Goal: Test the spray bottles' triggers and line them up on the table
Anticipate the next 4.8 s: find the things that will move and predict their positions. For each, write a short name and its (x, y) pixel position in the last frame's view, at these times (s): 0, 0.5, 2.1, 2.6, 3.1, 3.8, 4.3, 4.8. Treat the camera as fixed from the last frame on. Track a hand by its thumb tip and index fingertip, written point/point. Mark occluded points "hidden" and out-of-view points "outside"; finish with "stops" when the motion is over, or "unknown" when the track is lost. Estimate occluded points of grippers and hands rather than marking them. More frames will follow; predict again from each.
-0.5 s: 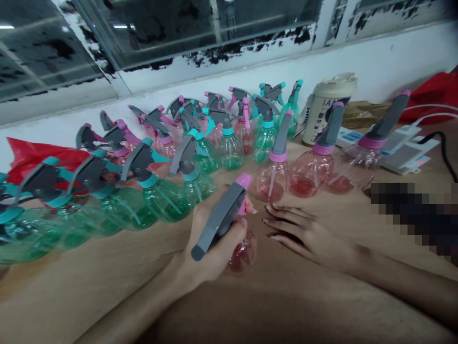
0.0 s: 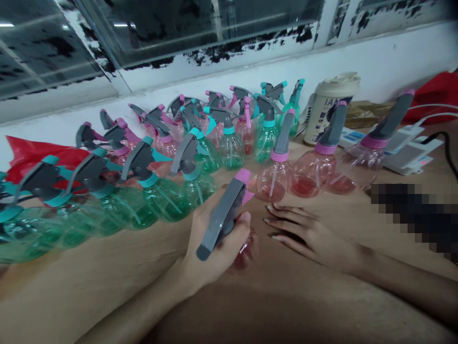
pink spray bottle with grey trigger head: (235, 229) (235, 229) (233, 228) (232, 236) (236, 238) (240, 241) (240, 210) (237, 191)
left hand: (242, 215)/(241, 220) (248, 214)/(251, 195) (245, 212)/(247, 202) (243, 220)/(248, 218) (254, 213)/(249, 188) (262, 223)/(239, 184) (253, 224)/(238, 186) (169, 177)/(177, 165)
right hand: (281, 237)/(266, 225) (280, 237)/(266, 226) (280, 238)/(265, 225) (280, 237)/(266, 225) (278, 241)/(264, 223) (232, 279)/(239, 229) (232, 251)/(245, 215) (231, 220)/(242, 178)

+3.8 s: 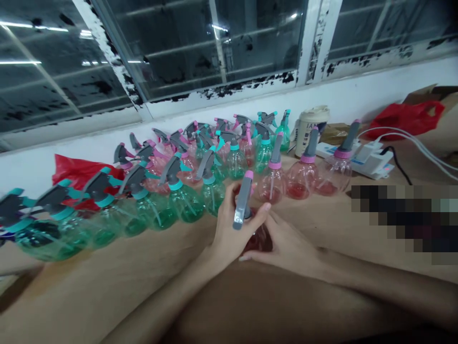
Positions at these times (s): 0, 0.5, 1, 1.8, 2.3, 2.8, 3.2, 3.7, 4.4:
pink spray bottle with grey trigger head: (250, 220) (249, 201) (245, 192) (245, 184) (241, 179) stops
left hand: (265, 207)/(248, 181) (258, 211)/(247, 184) (206, 174)/(209, 168) (213, 184)/(225, 185) (217, 209)/(224, 213) (237, 196)/(244, 200) (269, 191)/(271, 192) (272, 189)/(274, 190) (265, 202)/(267, 204)
right hand: (245, 254)/(247, 219) (244, 235)/(251, 210) (240, 214)/(248, 182) (245, 204)/(249, 175) (244, 198)/(248, 172) (257, 191)/(257, 180) (280, 179)/(285, 164) (273, 181)/(278, 160) (275, 189)/(283, 175)

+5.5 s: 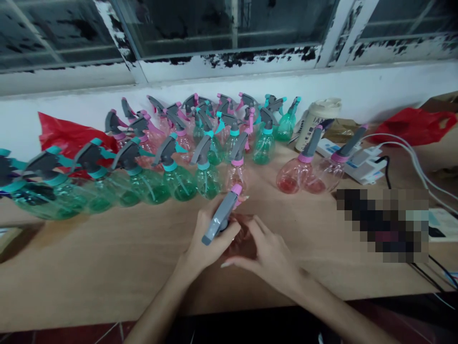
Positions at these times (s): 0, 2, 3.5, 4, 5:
pink spray bottle with grey trigger head: (235, 227) (229, 223) (231, 213) (237, 198) (238, 195)
left hand: (232, 220)/(240, 204) (237, 220)/(243, 204) (240, 215)/(245, 193) (241, 200)/(254, 183) (243, 196)/(258, 182)
right hand: (227, 258)/(235, 218) (256, 244)/(254, 221) (258, 222)/(252, 211) stops

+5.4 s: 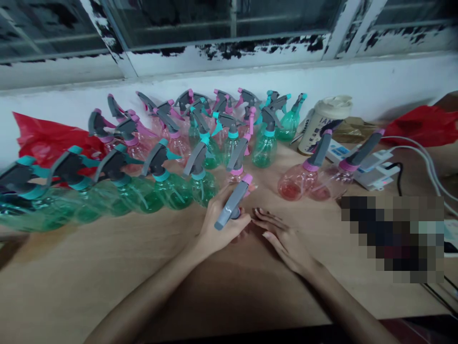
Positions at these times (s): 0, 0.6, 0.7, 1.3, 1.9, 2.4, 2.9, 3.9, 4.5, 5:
pink spray bottle with grey trigger head: (236, 211) (236, 214) (233, 214) (237, 212) (237, 214) (243, 216) (281, 220) (269, 176) (271, 171) (271, 171)
left hand: (240, 211)/(253, 191) (242, 212)/(248, 211) (240, 210)/(247, 210) (246, 207)/(255, 202) (248, 210)/(252, 208) (254, 208)/(259, 195) (306, 220)/(296, 189) (252, 243)/(254, 241) (258, 232)/(261, 230) (263, 228)/(264, 227)
right hand: (263, 233)/(252, 221) (263, 232)/(252, 221) (263, 232)/(252, 221) (263, 232)/(252, 220) (263, 231)/(252, 221) (258, 243)/(255, 218) (266, 252)/(276, 213) (266, 197)/(279, 181) (275, 193)/(286, 168) (301, 179)/(321, 159)

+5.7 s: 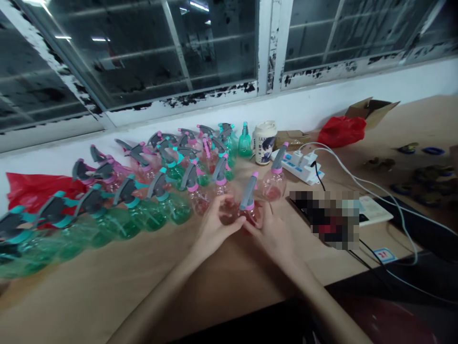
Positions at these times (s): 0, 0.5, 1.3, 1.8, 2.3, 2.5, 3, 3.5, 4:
pink spray bottle with grey trigger head: (250, 207) (231, 245) (197, 255) (197, 250) (196, 250) (198, 250) stops
left hand: (242, 218)/(234, 199) (233, 238)/(233, 221) (199, 251)/(207, 228) (199, 249)/(208, 233) (200, 249)/(207, 232) (201, 248)/(207, 232) (199, 248)/(205, 236) (203, 246)/(206, 227) (202, 241)/(204, 228)
right hand: (244, 219)/(255, 207) (221, 260)/(235, 246) (218, 277)/(229, 240) unknown

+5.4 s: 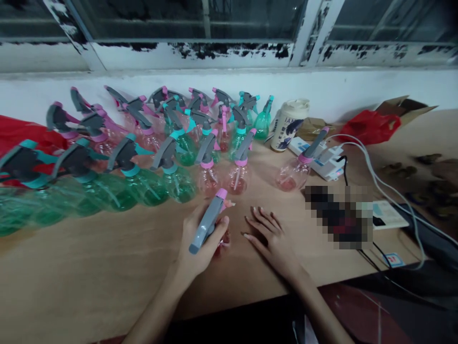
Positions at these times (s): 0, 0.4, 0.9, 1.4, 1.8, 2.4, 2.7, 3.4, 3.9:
pink spray bottle with grey trigger head: (215, 229) (220, 229) (219, 230) (222, 226) (222, 227) (222, 227) stops
left hand: (224, 217)/(226, 209) (228, 218)/(232, 218) (226, 223)/(229, 221) (227, 223)/(237, 207) (227, 224)/(236, 213) (225, 222)/(230, 213) (225, 223)/(233, 205) (225, 224)/(235, 216) (232, 217)/(237, 199)

